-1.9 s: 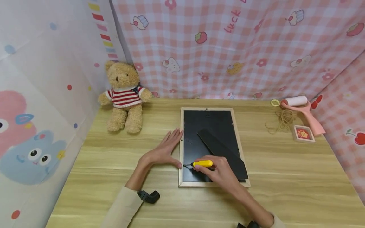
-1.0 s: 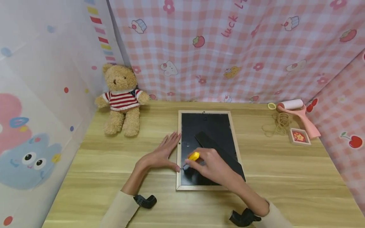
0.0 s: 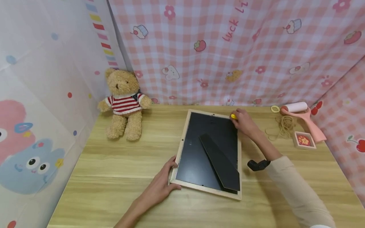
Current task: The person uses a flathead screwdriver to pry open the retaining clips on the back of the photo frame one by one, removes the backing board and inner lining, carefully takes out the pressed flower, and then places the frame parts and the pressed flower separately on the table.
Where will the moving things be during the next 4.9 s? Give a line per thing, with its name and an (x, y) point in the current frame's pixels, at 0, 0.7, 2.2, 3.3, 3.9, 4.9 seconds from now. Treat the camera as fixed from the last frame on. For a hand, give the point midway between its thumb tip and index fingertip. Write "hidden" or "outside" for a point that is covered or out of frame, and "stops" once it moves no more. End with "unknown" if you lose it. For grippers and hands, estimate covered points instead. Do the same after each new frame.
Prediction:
yellow-handled screwdriver: (234, 117) (253, 129) (248, 142) (194, 136) (188, 135) (183, 135)
wooden photo frame: (209, 152) (210, 150) (216, 145) stops
black backing board with stand: (209, 152) (210, 150) (216, 145) stops
left hand: (180, 173) (172, 159) (177, 140) stops
right hand: (227, 118) (246, 131) (242, 131) (190, 136) (184, 136) (179, 137)

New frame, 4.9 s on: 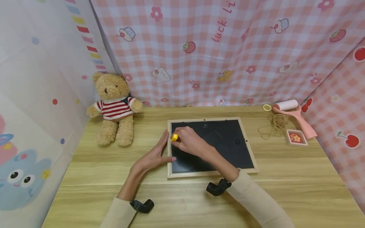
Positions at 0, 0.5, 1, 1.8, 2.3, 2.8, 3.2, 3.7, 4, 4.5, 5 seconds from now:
yellow-handled screwdriver: (175, 138) (177, 135) (167, 136) hidden hidden (324, 174) stops
wooden photo frame: (209, 146) (209, 146) (209, 146) (209, 146) (209, 146) (209, 146) (210, 147) (206, 153) (203, 158) (204, 160) (205, 161)
black backing board with stand: (209, 146) (209, 146) (209, 146) (209, 146) (209, 146) (209, 146) (210, 147) (206, 153) (203, 158) (204, 160) (205, 161)
left hand: (172, 142) (172, 142) (173, 141) (172, 142) (173, 142) (174, 134) (178, 117) (171, 130) (169, 141) (174, 149) (174, 159)

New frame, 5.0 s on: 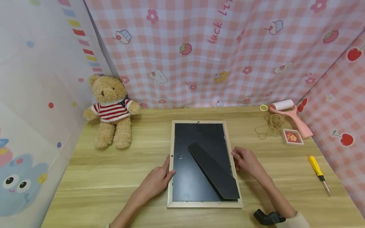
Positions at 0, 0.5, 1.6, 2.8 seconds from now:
left hand: (173, 161) (174, 148) (176, 145) (175, 144)
right hand: (229, 154) (212, 149) (203, 150) (226, 148)

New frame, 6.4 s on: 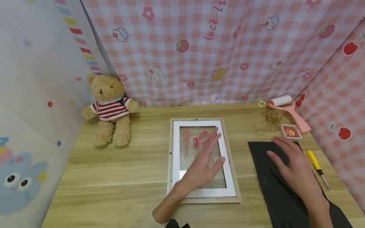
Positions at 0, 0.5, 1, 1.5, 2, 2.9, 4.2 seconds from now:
large branching pink pressed flower: (205, 137) (205, 137) (205, 137) (207, 140) (207, 140) (211, 134) (240, 110)
left hand: (221, 143) (179, 140) (174, 147) stops
right hand: (264, 144) (224, 136) (213, 151) (211, 158) (210, 158) (214, 151) (240, 124)

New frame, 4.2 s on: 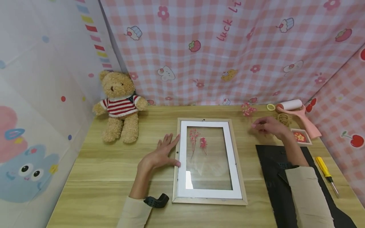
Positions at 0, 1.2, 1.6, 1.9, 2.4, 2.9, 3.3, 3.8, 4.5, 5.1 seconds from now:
small deep-pink pressed flower: (203, 144) (203, 144) (203, 144) (203, 144) (203, 144) (203, 144) (201, 144) (200, 142) (218, 134) (235, 126)
right hand: (248, 126) (257, 122) unknown

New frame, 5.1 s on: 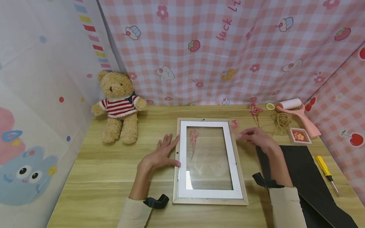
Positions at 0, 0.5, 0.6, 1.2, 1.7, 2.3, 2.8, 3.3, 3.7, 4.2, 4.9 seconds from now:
small deep-pink pressed flower: (235, 125) (244, 117) (245, 115) (246, 112) stops
right hand: (236, 135) (243, 126) (245, 125) (250, 118) (248, 117) (211, 139) (194, 147) (197, 147) (201, 150) (203, 152) (204, 152)

